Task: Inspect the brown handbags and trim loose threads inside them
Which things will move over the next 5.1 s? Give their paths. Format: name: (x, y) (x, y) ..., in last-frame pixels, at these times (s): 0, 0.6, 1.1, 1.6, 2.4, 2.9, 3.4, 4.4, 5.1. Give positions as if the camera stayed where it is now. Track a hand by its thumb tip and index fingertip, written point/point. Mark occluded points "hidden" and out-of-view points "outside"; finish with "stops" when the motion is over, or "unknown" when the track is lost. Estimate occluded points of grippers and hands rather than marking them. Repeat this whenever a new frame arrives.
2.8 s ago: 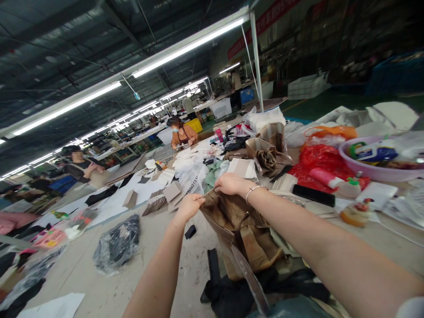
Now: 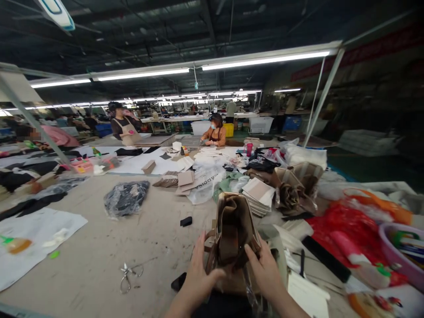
brown leather handbag: (233, 240) (228, 255) (233, 237) (233, 227) (235, 240) (237, 238) (232, 234) (236, 231) (237, 232)
left hand: (216, 261)/(203, 232) (208, 253)/(203, 220) (211, 238)/(220, 230) (224, 237)/(216, 218) (215, 221)/(217, 217) (216, 220)/(216, 217) (216, 221)/(209, 208) (220, 203)/(219, 208) (222, 204)/(218, 208)
right hand: (250, 246)/(252, 228) (250, 289)/(248, 250) (240, 222)/(229, 208) (231, 213)/(232, 216) (230, 205)/(232, 206) (229, 204)/(225, 198) (225, 202)/(225, 199) (232, 206)/(226, 189) (235, 193)/(234, 195)

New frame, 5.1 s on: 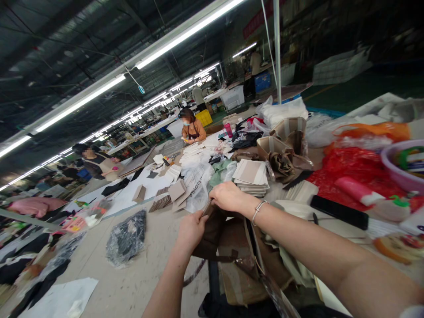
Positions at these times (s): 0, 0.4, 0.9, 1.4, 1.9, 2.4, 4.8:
brown leather handbag: (231, 242) (217, 219) (217, 211) (228, 242) (228, 238) (227, 238) (235, 268)
left hand: (204, 216)/(203, 222) (213, 220)/(207, 208) (209, 209)/(209, 211) (208, 205)/(207, 210) (208, 205)/(207, 203) (207, 203)/(212, 200) (200, 242)/(198, 256)
right hand: (213, 199)/(214, 199) (211, 198)/(212, 202) (217, 202)/(210, 195) (218, 195)/(219, 194) (215, 194)/(219, 195) (215, 194)/(218, 194) (252, 217)/(246, 212)

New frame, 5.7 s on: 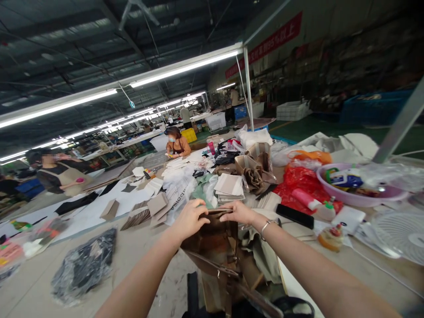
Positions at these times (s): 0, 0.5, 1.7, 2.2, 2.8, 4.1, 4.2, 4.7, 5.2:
brown leather handbag: (213, 254) (213, 246) (211, 247) (211, 248) (213, 251) stops
left hand: (209, 221)/(208, 216) (205, 212)/(202, 215) (205, 212)/(203, 216) (205, 213)/(203, 216) (205, 213)/(204, 215) (197, 213)/(196, 218) (197, 213)/(195, 218) (178, 232)/(184, 212) (195, 218)/(197, 208)
right hand: (221, 221)/(216, 213) (227, 211)/(227, 214) (221, 212)/(224, 215) unknown

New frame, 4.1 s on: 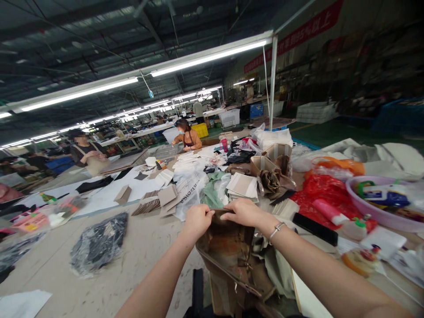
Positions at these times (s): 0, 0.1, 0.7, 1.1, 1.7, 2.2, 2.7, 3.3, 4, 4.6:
left hand: (212, 211)/(210, 216) (212, 212)/(209, 217) (191, 229)/(198, 208) (210, 217)/(212, 207) (213, 217)/(213, 216) (214, 217)/(213, 215) (204, 222)/(206, 215) (203, 215)/(204, 217) (204, 215)/(204, 219) (197, 216)/(198, 218)
right hand: (221, 217)/(227, 214) (219, 215)/(225, 213) (219, 216)/(227, 216) (222, 217)/(230, 219) (225, 216)/(232, 220) (222, 222)/(222, 210) (216, 214)/(223, 216) (217, 214)/(223, 216) (207, 214)/(209, 215) (206, 213)/(210, 215)

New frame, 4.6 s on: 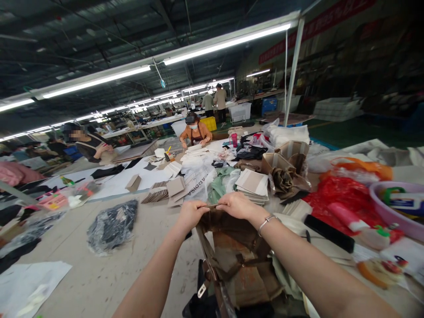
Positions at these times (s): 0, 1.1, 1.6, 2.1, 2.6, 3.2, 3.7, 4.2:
brown leather handbag: (235, 252) (235, 250) (236, 245) (238, 252) (248, 260) (243, 254) stops
left hand: (208, 209)/(209, 211) (203, 210)/(205, 211) (205, 208)/(205, 208) (211, 214)/(209, 218) (213, 211)/(212, 214) stops
right hand: (218, 207)/(221, 209) (215, 204)/(219, 208) (217, 203)/(219, 205) (224, 208)/(222, 203) (223, 232)/(224, 211) (216, 219)/(221, 213) (219, 218)/(217, 217) (220, 218)/(218, 218)

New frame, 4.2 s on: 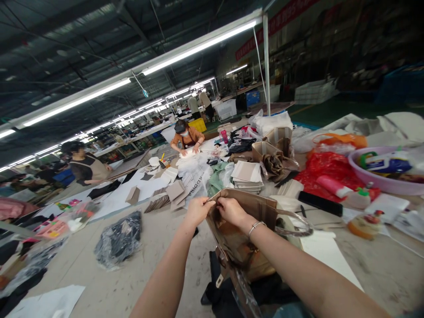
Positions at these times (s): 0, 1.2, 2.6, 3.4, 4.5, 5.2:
brown leather handbag: (242, 234) (239, 226) (234, 222) (239, 235) (240, 232) (240, 231)
right hand: (219, 207)/(217, 208) (218, 202)/(211, 201) (212, 196)/(216, 194) (212, 199)/(215, 201) (219, 201)/(216, 197) (218, 197)/(223, 198)

